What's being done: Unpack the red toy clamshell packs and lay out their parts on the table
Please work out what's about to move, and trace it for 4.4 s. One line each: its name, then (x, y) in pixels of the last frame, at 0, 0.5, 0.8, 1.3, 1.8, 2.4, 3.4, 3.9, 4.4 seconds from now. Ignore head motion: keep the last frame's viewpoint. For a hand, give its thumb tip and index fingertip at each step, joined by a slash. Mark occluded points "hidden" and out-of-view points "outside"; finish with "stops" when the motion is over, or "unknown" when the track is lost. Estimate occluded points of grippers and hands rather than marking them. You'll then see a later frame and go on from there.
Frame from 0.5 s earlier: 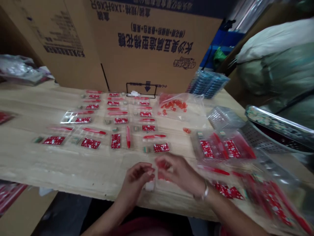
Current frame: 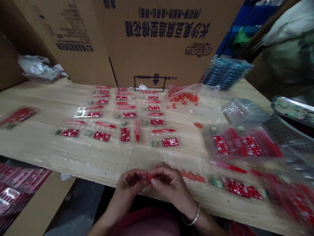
small orange-red sachet: (150, 176) (147, 195) (153, 181) (153, 169) (149, 175) hidden (146, 165) (152, 167) (152, 167)
left hand: (150, 180)/(148, 177) (149, 192)/(148, 192) (147, 181)/(146, 182) (143, 177)/(146, 177) (149, 181)/(144, 171) (139, 177)/(142, 173) (143, 165)/(147, 168) (146, 165)/(146, 169) (147, 166)/(150, 168)
right hand: (151, 181)/(150, 178) (151, 202)/(148, 198) (153, 183)/(150, 183) (153, 170)/(152, 166) (150, 176)/(145, 174) (146, 173)/(144, 176) (150, 168)/(146, 167) (156, 153)/(153, 154) (188, 128)/(184, 130)

